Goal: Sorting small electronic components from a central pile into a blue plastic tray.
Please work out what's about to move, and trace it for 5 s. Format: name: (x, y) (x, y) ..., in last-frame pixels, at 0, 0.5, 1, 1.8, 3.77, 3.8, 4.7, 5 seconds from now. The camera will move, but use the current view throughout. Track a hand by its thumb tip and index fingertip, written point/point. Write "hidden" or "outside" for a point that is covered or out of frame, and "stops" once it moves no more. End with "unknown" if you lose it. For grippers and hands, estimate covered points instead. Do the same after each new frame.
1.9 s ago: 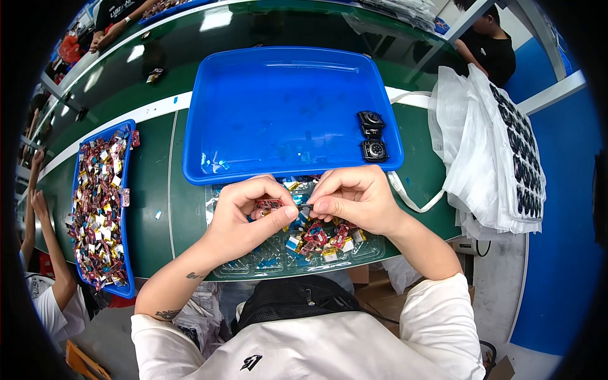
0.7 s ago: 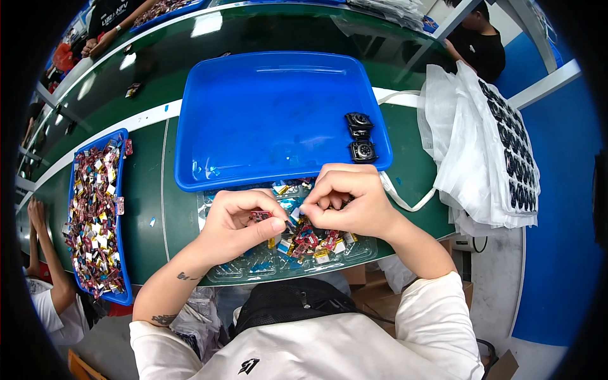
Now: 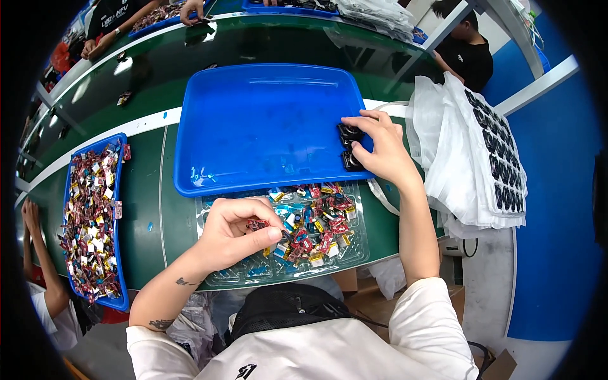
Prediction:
black plastic casing: (350, 131) (354, 130) (282, 207) (283, 211) (307, 204) (307, 204) (297, 165) (361, 53)
red circuit board with battery: (257, 226) (247, 227) (247, 220) (249, 219) (293, 214) (293, 214) (291, 172) (359, 57)
left hand: (278, 234)/(280, 231) (274, 232)/(272, 233) (268, 214)/(268, 214) (271, 212)/(268, 212) (285, 228)/(283, 224) (285, 227)/(283, 223) (274, 212)/(264, 212) (274, 203)/(275, 205)
right hand: (363, 142)/(352, 114) (366, 114)/(348, 114) (286, 220)/(271, 192) (285, 223)/(268, 198) (303, 205)/(295, 195) (302, 204)/(294, 194) (298, 168)/(289, 151) (360, 45)/(360, 44)

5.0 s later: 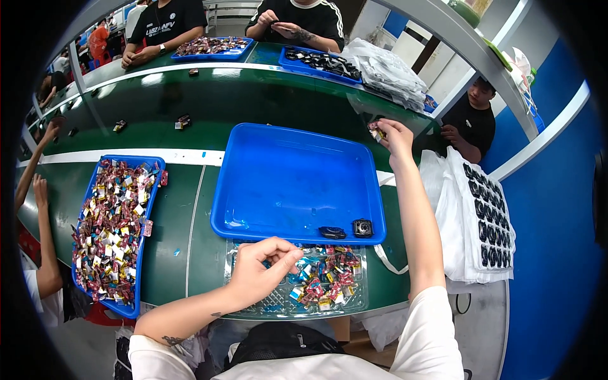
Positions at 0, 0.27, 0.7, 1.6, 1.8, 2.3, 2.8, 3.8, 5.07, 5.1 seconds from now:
black plastic casing: (378, 128) (369, 144) hidden hidden hidden hidden hidden hidden hidden hidden
red circuit board with battery: (376, 132) (367, 144) hidden hidden hidden hidden hidden hidden hidden hidden
red circuit board with battery: hidden hidden hidden (311, 269) (309, 268) (316, 271) (297, 259) (288, 261) (282, 254) (281, 254)
left hand: (298, 254)/(298, 256) (299, 254)/(299, 261) (294, 247)/(299, 262) (308, 281)/(312, 255) (304, 272)/(306, 256) (306, 277)/(313, 266) (296, 264)/(293, 259) (301, 265)/(301, 261) (295, 258)/(296, 252) (297, 260)/(298, 254)
right hand: (379, 121)/(378, 119) (374, 140)/(374, 143) (343, 202)/(343, 197) (317, 269)/(317, 266) (313, 265)/(312, 263) (313, 263)/(312, 265) (319, 263)/(309, 253) (321, 257)/(312, 249) (347, 218)/(347, 199) (347, 217)/(349, 193)

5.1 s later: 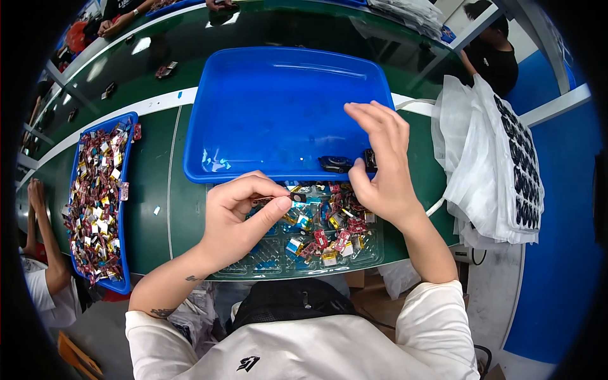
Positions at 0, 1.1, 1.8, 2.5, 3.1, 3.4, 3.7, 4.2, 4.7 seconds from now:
black plastic casing: (335, 163) (302, 198) (300, 203) (308, 185) (316, 189) (319, 190) (323, 189) (324, 193) (312, 199)
red circuit board with battery: (265, 199) (264, 212) (268, 212) (287, 198) (301, 201) (302, 201) (305, 202) (307, 206) (302, 203)
left hand: (286, 205)/(287, 196) (291, 206)/(290, 208) (291, 206)/(288, 207) (289, 206)/(285, 199) (293, 208)/(291, 207) (289, 207)/(285, 203) (296, 213)/(296, 207) (294, 211)/(295, 206) (294, 208)/(284, 201)
right hand: (352, 144)/(354, 112) (310, 208)/(301, 184) (304, 214)/(299, 194) (317, 189)/(315, 177) (318, 193)/(310, 173) (319, 196)/(310, 179) (320, 194)/(316, 181) (320, 197)/(317, 185) (307, 209)/(315, 193)

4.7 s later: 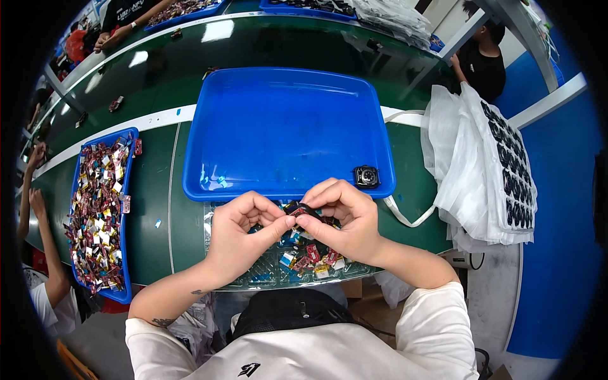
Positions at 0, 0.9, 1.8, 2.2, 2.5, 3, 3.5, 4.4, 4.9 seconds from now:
black plastic casing: (306, 211) (351, 76) (324, 78) (324, 78) (324, 78) hidden hidden hidden hidden
red circuit board with battery: (296, 215) (347, 77) (324, 77) (324, 77) (324, 77) hidden hidden hidden hidden
red circuit board with battery: hidden hidden hidden hidden hidden hidden (306, 233) (304, 221) (290, 220)
left hand: (290, 220)/(280, 214) (297, 229)/(299, 223) (276, 207)/(280, 202) (281, 211)/(285, 207) (280, 212)/(285, 209) (282, 212)/(287, 207) (292, 232)/(297, 225) (294, 224)/(288, 213) (290, 230)/(282, 220)
right hand: (302, 221)/(310, 205) (356, 75)/(358, 76) (325, 254)/(332, 247) (319, 249)/(318, 241) (318, 247)/(314, 241) (313, 263)/(313, 259) (317, 239)/(315, 230) (316, 224)/(315, 216) (320, 224)/(313, 209)

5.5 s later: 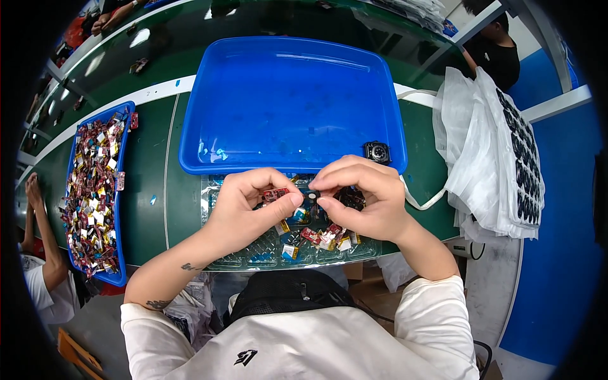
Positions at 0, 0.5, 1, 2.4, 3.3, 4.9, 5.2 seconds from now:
black plastic casing: (376, 152) (376, 152) (376, 152) (340, 146) (349, 147) (312, 192) (317, 181)
red circuit board with battery: (275, 196) (272, 196) (283, 204) (277, 191) (274, 186) (289, 201) (298, 190)
left hand: (298, 200)/(300, 198) (296, 197)/(296, 193) (305, 213)/(305, 209) (298, 195)/(299, 194) (294, 187)/(297, 188) (296, 198)/(294, 190) (292, 199)/(289, 189)
right hand: (323, 198)/(319, 185) (325, 187)/(316, 184) (318, 191)/(314, 195) (350, 154)/(350, 140) (344, 151)/(350, 139) (316, 187)/(304, 175) (319, 183)/(310, 165)

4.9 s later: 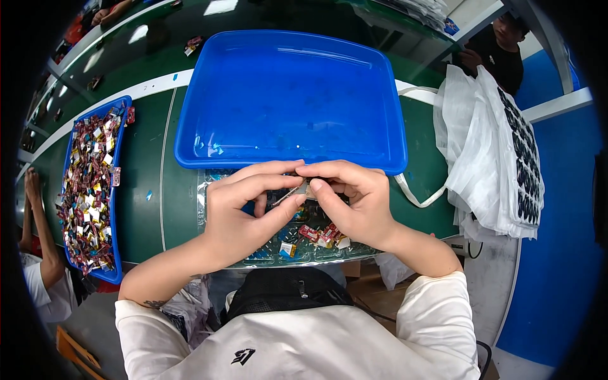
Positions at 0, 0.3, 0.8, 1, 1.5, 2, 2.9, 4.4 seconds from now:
blue plastic tray: (292, 101) (292, 101) (292, 101) (292, 101) (292, 101) (292, 101) outside (428, 32)
black plastic casing: (312, 186) (316, 176) (314, 177) (311, 189) (360, 26) (353, 44) hidden hidden
red circuit board with battery: (288, 196) (297, 185) (299, 182) (297, 194) (359, 32) (349, 43) hidden hidden
left hand: (294, 193)/(293, 184) (290, 194)/(288, 183) (293, 191)/(290, 185) (294, 189)/(268, 181) (297, 200)/(289, 197) (271, 177)/(270, 168) outside (376, 72)/(394, 29)
right hand: (316, 182)/(303, 169) (319, 177)/(310, 159) (315, 185)/(308, 164) (310, 198)/(310, 176) (363, 23)/(363, 20) (376, 42)/(387, 46) (499, 40)/(503, 24) (554, 120)/(562, 92)

